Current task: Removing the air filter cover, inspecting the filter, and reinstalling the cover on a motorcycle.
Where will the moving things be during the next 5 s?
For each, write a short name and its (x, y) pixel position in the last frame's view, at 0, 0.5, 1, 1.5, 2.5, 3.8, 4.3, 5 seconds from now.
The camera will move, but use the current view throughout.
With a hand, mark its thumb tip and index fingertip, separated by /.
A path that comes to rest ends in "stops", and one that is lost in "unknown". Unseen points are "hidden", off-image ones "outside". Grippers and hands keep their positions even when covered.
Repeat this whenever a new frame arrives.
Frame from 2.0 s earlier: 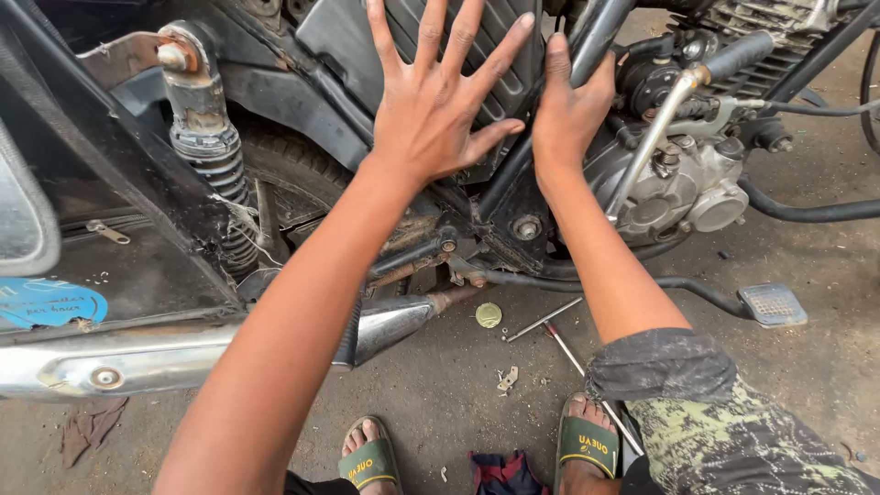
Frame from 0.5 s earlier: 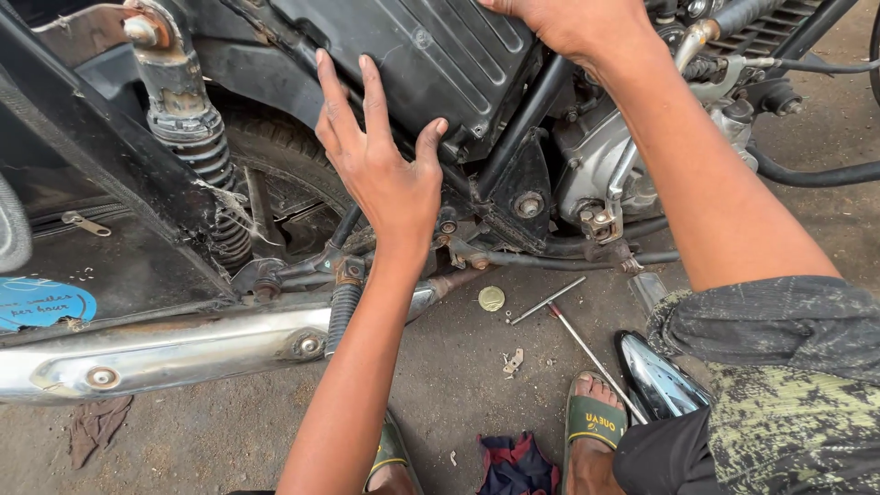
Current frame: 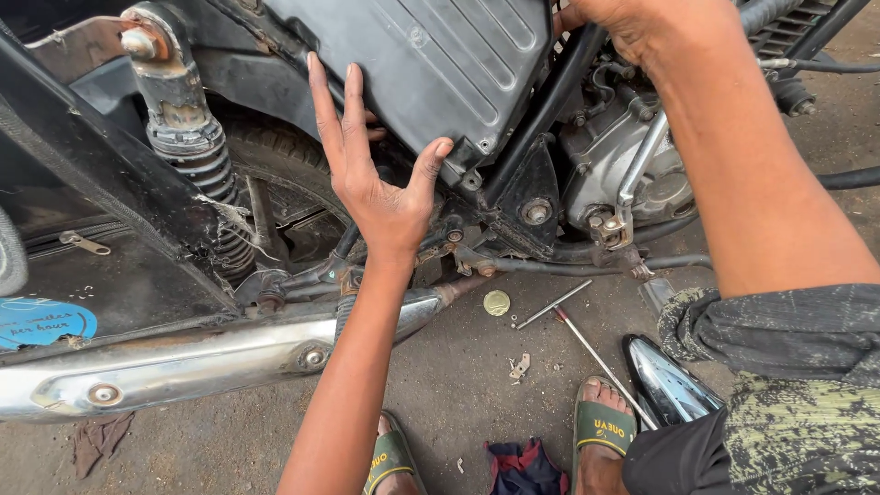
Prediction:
black plastic air filter cover: (419, 48) (432, 48) (428, 50) (440, 58) (442, 52) (446, 54) (486, 85) (456, 74)
left hand: (458, 137)/(357, 75) (459, 141)/(372, 62) (459, 138)/(344, 37) (463, 144)/(341, 36) (470, 160)/(352, 8) (392, 112)/(362, 3) (403, 122)/outside (457, 125)/outside

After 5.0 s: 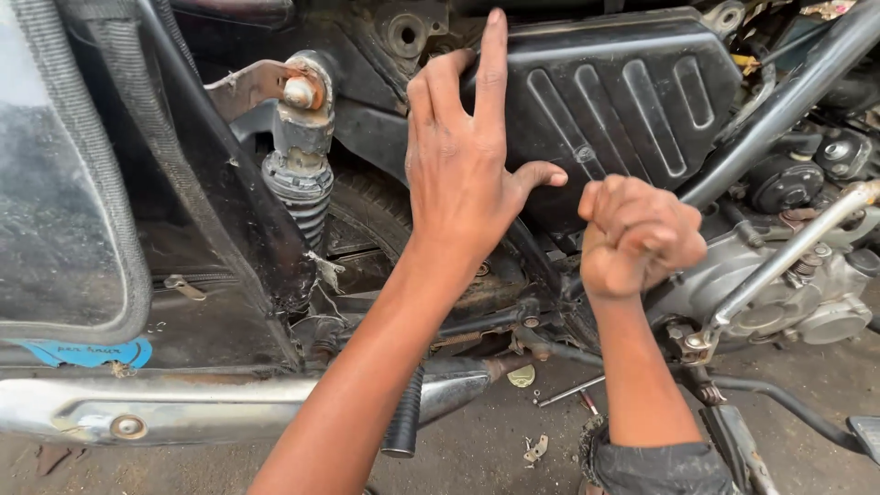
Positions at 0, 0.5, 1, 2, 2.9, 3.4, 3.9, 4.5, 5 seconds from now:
black plastic air filter cover: (591, 131) (601, 125) (599, 123) (614, 141) (584, 128) (581, 124) (582, 85) (595, 120) (696, 78)
left hand: (563, 177)/(497, 15) (535, 153)/(500, 18) (544, 142)/(422, 111) (597, 78)/(620, 19) (592, 64)/(618, 6) (605, 45)/outside (592, 30)/outside (514, 89)/(472, 30) (536, 66)/(484, 26)
right hand: (662, 246)/(620, 246) (635, 225)/(607, 229) (630, 194)/(607, 200) (643, 228)/(608, 237) (727, 13)/outside (686, 107)/(691, 114) (605, 118)/(705, 70) outside/(764, 18) outside

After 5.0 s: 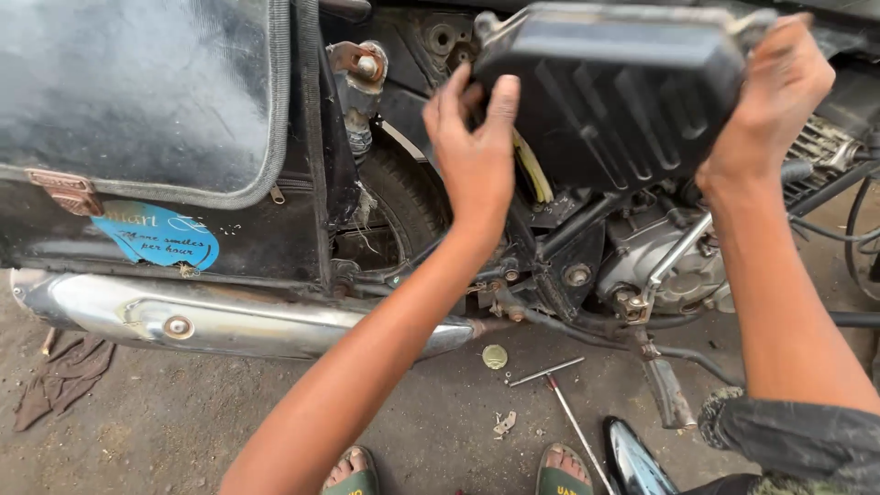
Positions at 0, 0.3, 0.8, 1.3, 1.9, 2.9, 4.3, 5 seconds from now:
black plastic air filter cover: (612, 99) (482, 240) (469, 294) (468, 298) (467, 319) (453, 330) (472, 366) (459, 354)
yellow foam air filter with black frame: (533, 172) (533, 172) (533, 172) (533, 172) (533, 172) (533, 172) (483, 253) (541, 230)
metal mesh screen plate: hidden (512, 117) (512, 117) (510, 102) (665, 121) (573, 287) (591, 405) (591, 405)
left hand: (513, 83)/(482, 59) (405, 150)/(414, 145) (373, 218)/(392, 219) (373, 222)/(395, 225) (385, 235)/(403, 230) (384, 239)/(401, 236) (405, 233)/(423, 229) (404, 235)/(426, 234)
right hand: (785, 49)/(734, 84) (564, 326)/(590, 282) (533, 132)/(536, 112) (515, 121)/(525, 117) (689, 134)/(670, 73) (573, 349)/(555, 323) (489, 327)/(491, 271) (540, 232)/(562, 204)

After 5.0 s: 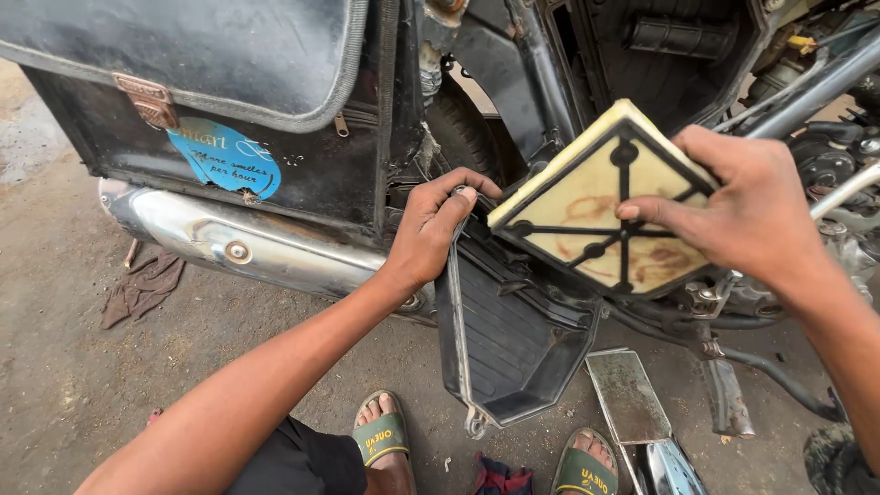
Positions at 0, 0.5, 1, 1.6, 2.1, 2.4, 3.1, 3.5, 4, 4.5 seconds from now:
black plastic air filter cover: (512, 323) (515, 319) (504, 325) (491, 300) (520, 240) (530, 234) (512, 230) (510, 228) (522, 234) (526, 231)
yellow foam air filter with black frame: (619, 206) (568, 227) (551, 221) (534, 275) (540, 344) (535, 341) (522, 340) (522, 334) (536, 331) (530, 339)
left hand: (472, 195)/(493, 198) (456, 184)/(481, 187) (446, 180)/(471, 190) (435, 186)/(457, 185) (470, 275)/(483, 256) (478, 257)/(491, 248) (465, 238)/(478, 231) (458, 230)/(469, 223) (466, 247)/(478, 238) (476, 248)/(486, 240)
right hand: (617, 208)/(646, 181) (580, 236)/(631, 218) (560, 237)/(614, 211) (566, 292)/(585, 249) (570, 332)/(580, 273) (559, 364)/(569, 287) (560, 378)/(570, 318) (567, 367)/(583, 315) (576, 344)/(584, 298) (558, 365)/(563, 292)

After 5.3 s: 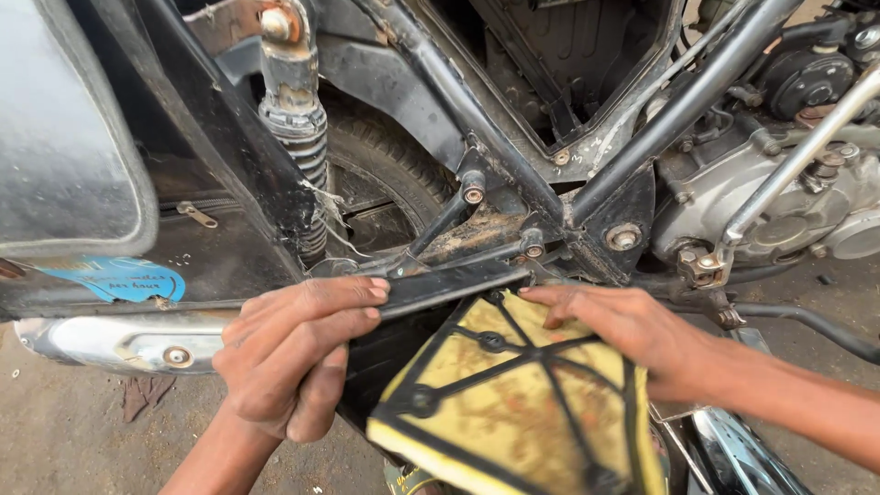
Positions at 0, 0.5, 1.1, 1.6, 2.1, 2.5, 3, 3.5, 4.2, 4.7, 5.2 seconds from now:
black plastic air filter cover: (406, 323) (426, 337) (421, 347) (421, 343) (427, 342) (423, 351) (399, 287) (502, 349) (545, 353) (545, 353) (496, 303)
yellow foam air filter with black frame: (523, 399) (609, 172) (555, 232) (542, 244) (584, 184) (571, 179) (568, 161) (575, 170) (564, 162) (590, 145) (823, 134)
left hand: (335, 328)/(360, 306) (341, 216)/(360, 207) (372, 216)/(375, 213) (369, 217)/(373, 215) (371, 222)/(372, 223) (380, 216)/(377, 214) (498, 294)/(494, 201) (466, 272)/(467, 182) (502, 244)/(480, 222) (568, 278)/(542, 253) (473, 313)/(434, 313)
right hand: (566, 387)/(564, 312) (596, 277)/(577, 228) (556, 319)/(548, 276) (545, 342)/(534, 312) (595, 288)/(583, 278) (560, 259)/(563, 236) (547, 249)/(551, 238) (561, 257)/(565, 235) (566, 261)/(558, 243) (609, 262)/(623, 194) (739, 205)/(753, 143)

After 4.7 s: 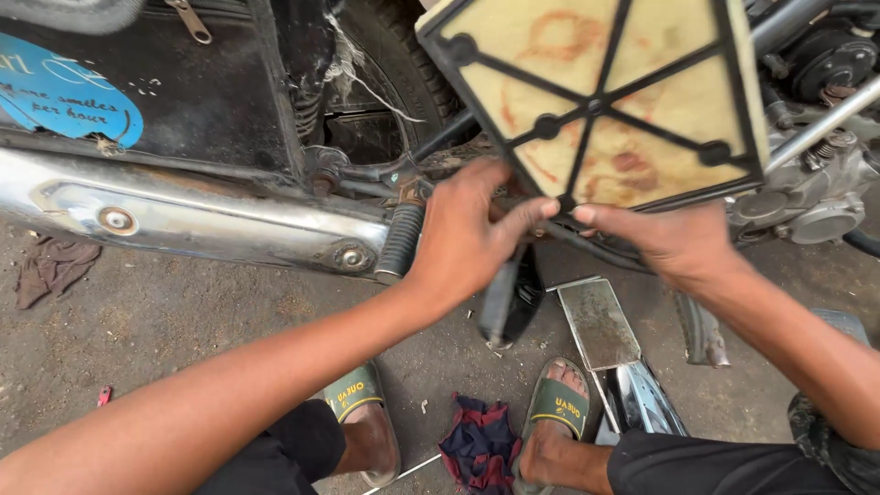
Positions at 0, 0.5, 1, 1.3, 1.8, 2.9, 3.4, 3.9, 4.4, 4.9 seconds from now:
black plastic air filter cover: (512, 296) (453, 268) (472, 290) (475, 288) (558, 280) (438, 84) (435, 91) (429, 92) (425, 87) (433, 85)
yellow foam air filter with black frame: (598, 89) (800, 111) (780, 127) (739, 96) outside outside (631, 5) (619, 31) (641, 21) (625, 22)
left hand: (552, 215)/(529, 191) (429, 273)/(390, 266) (431, 287)/(400, 281) (443, 283)/(433, 271) (480, 291)/(507, 199) (402, 156)/(329, 36) (408, 158)/(333, 38) (403, 153)/(329, 34) (403, 152)/(335, 28) (402, 132)/(333, 1)
right hand: (590, 210)/(613, 149) (717, 168)/(739, 115) (694, 191)/(705, 148) (662, 204)/(674, 145) (725, 142)/(782, 25) (585, 113)/(632, 47) (576, 126)/(621, 73) (559, 147)/(581, 126) (589, 150)/(603, 171) (587, 142)/(599, 150)

